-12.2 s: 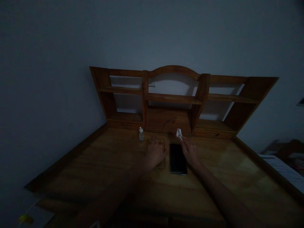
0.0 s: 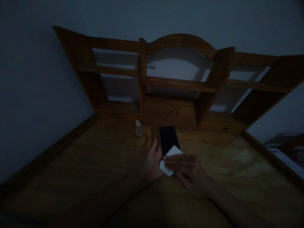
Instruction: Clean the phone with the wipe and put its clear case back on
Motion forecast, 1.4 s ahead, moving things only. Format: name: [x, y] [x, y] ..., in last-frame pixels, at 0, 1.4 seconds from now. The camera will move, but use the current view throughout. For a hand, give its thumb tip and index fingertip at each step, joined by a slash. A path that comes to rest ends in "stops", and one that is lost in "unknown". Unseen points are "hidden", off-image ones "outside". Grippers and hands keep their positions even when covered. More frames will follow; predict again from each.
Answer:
white wipe: [171, 160] [185, 163]
right hand: [177, 171]/[164, 167] [187, 160]/[187, 171]

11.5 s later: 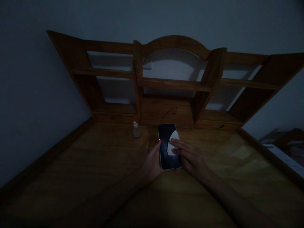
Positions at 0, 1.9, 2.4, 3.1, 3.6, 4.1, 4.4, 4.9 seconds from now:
white smartphone: [170, 146] hidden hidden [168, 147] [165, 145] [162, 146] [163, 151] [171, 161]
white wipe: [173, 143] [176, 159] [164, 160] [165, 165] [173, 164] [182, 141] [187, 138] [188, 137]
right hand: [180, 154]/[172, 153] [177, 162]/[170, 165] [172, 165]/[162, 161] [172, 170]/[164, 171] [177, 162]/[174, 170] [188, 141]/[186, 137] [190, 140]/[188, 134] unknown

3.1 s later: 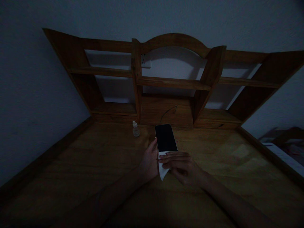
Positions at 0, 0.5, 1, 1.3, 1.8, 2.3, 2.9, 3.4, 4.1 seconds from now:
white smartphone: [167, 146] [164, 144] [161, 145] [163, 150] [170, 160] [170, 154] [171, 153] [172, 154] [171, 150]
white wipe: [164, 164] [173, 163] [182, 140] [186, 137] [187, 136] [188, 135] [194, 135] [180, 140] [174, 142]
left hand: [160, 139]/[166, 147] [154, 136]/[172, 140] [154, 137]/[169, 142] [164, 148]/[170, 143] [173, 156]/[172, 151] [174, 165]/[173, 148] [174, 160]/[173, 147] [174, 160]/[175, 149] [173, 155]/[173, 141]
right hand: [172, 168]/[163, 170] [176, 161]/[174, 169] [187, 140]/[185, 136] [189, 139]/[187, 133] unknown

